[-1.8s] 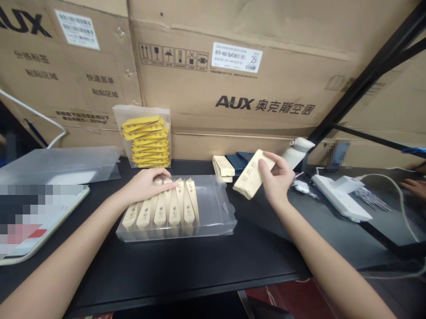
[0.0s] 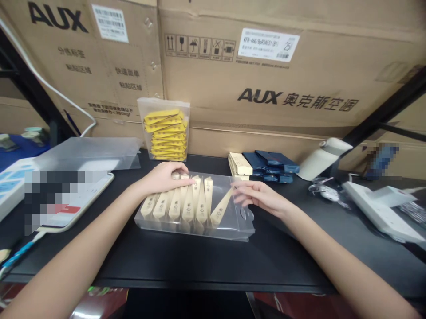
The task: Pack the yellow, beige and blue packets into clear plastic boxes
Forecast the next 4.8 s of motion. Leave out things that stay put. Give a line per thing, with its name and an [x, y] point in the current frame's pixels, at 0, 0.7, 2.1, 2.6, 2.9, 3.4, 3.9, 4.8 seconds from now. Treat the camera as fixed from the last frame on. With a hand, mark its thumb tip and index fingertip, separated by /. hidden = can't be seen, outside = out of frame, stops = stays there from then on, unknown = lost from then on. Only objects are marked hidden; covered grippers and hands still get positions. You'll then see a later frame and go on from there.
beige packet: [221, 208] [217, 217] [217, 207] stops
beige packet: [241, 162] [241, 162] [241, 162] [243, 160] [242, 160] [247, 156] [273, 161] [251, 198]
right hand: [237, 189]/[230, 186] [233, 210]/[217, 202] [250, 180]/[243, 175] [249, 178]/[244, 170] [249, 177]/[244, 169] [248, 175]/[244, 164] [279, 165]/[294, 149] [254, 180]/[257, 178]

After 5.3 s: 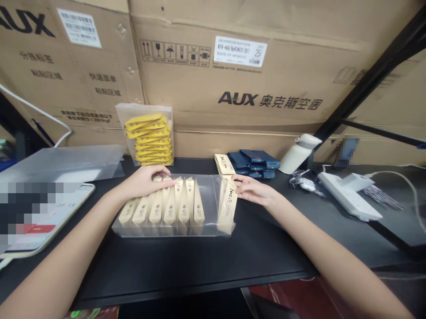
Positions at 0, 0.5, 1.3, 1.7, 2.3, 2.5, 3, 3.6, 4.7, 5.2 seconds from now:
beige packet: [228, 205] [217, 202] [207, 196] stops
beige packet: [224, 164] [224, 164] [224, 164] [224, 164] [225, 163] [223, 165] [221, 166] [222, 167] [228, 163] [232, 171]
right hand: [236, 192]/[231, 179] [227, 197]/[225, 186] [216, 198]/[211, 196] [220, 205]/[210, 200] [222, 190]/[217, 178] [224, 187]/[219, 179] [224, 186]/[222, 182] [226, 182]/[225, 180] [242, 169]/[244, 169] [256, 163]/[254, 163]

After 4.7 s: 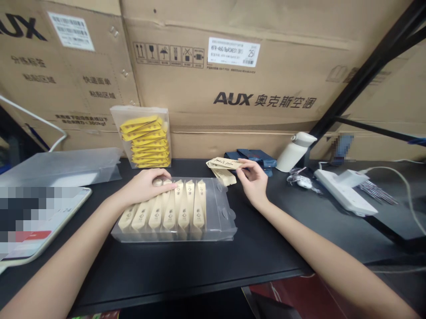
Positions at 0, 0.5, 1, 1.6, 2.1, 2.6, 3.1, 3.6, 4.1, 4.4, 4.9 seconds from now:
beige packet: [224, 163] [229, 171] [238, 172] [235, 191] [226, 206] [226, 206] [229, 211] [228, 212] [228, 210] [226, 210] [220, 203]
right hand: [239, 169]/[241, 168] [253, 162]/[251, 162] [260, 160]/[260, 157] [241, 164]/[244, 172] [227, 186]/[228, 185] [226, 179]/[225, 182] [232, 197]/[221, 191] [227, 193]/[228, 196] [234, 195]/[223, 191] [230, 193]/[226, 192] [235, 186]/[227, 190]

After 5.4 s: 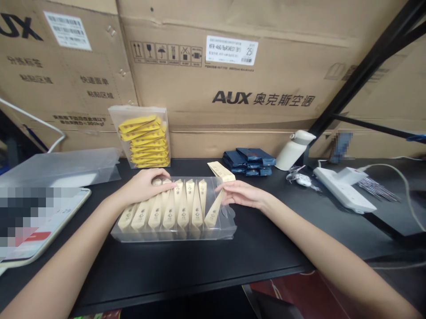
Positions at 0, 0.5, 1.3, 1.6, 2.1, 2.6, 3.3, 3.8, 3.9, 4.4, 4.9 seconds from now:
beige packet: [221, 171] [221, 171] [220, 171] [221, 173] [222, 176] [233, 177] [238, 193] [240, 187] [241, 187] [234, 189] [243, 196]
right hand: [224, 187]/[216, 191] [225, 186]/[211, 184] [226, 181]/[221, 173] [223, 184]/[220, 178] [227, 185]/[224, 177] [250, 157]/[245, 165] [232, 167]/[232, 175] [240, 162]/[243, 172] [242, 161]/[245, 170] [236, 173]/[236, 168] [237, 163]/[239, 181]

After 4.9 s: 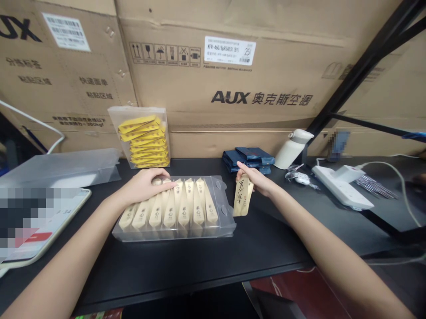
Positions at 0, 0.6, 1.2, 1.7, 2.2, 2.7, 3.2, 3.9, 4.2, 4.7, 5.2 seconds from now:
beige packet: [242, 195] [234, 192] [227, 195] [224, 193] [219, 195] [216, 195] [216, 195] [215, 196] [217, 195] [216, 195] [216, 192]
right hand: [236, 162]/[239, 180] [235, 176]/[228, 174] [238, 183]/[226, 176] [225, 184]/[221, 182] [224, 188]/[216, 184] [232, 200]/[215, 183] [226, 194]/[214, 185] [221, 194]/[210, 180] [221, 191]/[212, 183] [220, 192]/[209, 181] [214, 189]/[207, 180]

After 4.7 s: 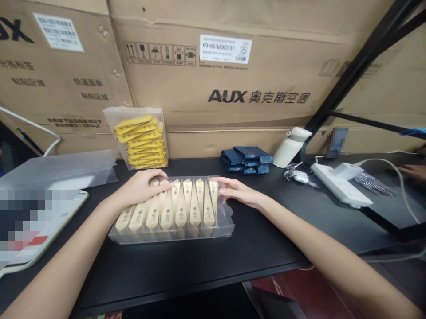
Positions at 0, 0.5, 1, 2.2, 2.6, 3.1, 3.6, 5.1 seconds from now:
clear plastic box of beige packets: [172, 210] [174, 209] [176, 197] [209, 176] [228, 165] [253, 141] [254, 144] [254, 136]
beige packet: [194, 209] [195, 207] [186, 192] hidden hidden hidden hidden hidden
beige packet: [200, 193] [200, 191] [192, 173] hidden hidden hidden hidden hidden
beige packet: [208, 209] [207, 207] [196, 192] hidden hidden hidden hidden hidden
beige packet: [214, 195] [213, 192] [207, 173] [197, 129] [234, 113] [251, 111] [269, 96] [255, 114]
left hand: [173, 184]/[169, 181] [173, 183]/[168, 180] [166, 171]/[163, 175] [193, 190]/[185, 173] [206, 183]/[191, 148] [218, 149]/[220, 132] [222, 145]/[242, 134] [225, 140]/[242, 138]
right hand: [218, 192]/[207, 181] [212, 189]/[204, 180] [202, 164]/[198, 161] [204, 151]/[174, 127] [240, 141]/[209, 106] [262, 110]/[262, 113] [288, 90]/[288, 91] [274, 107]/[270, 100]

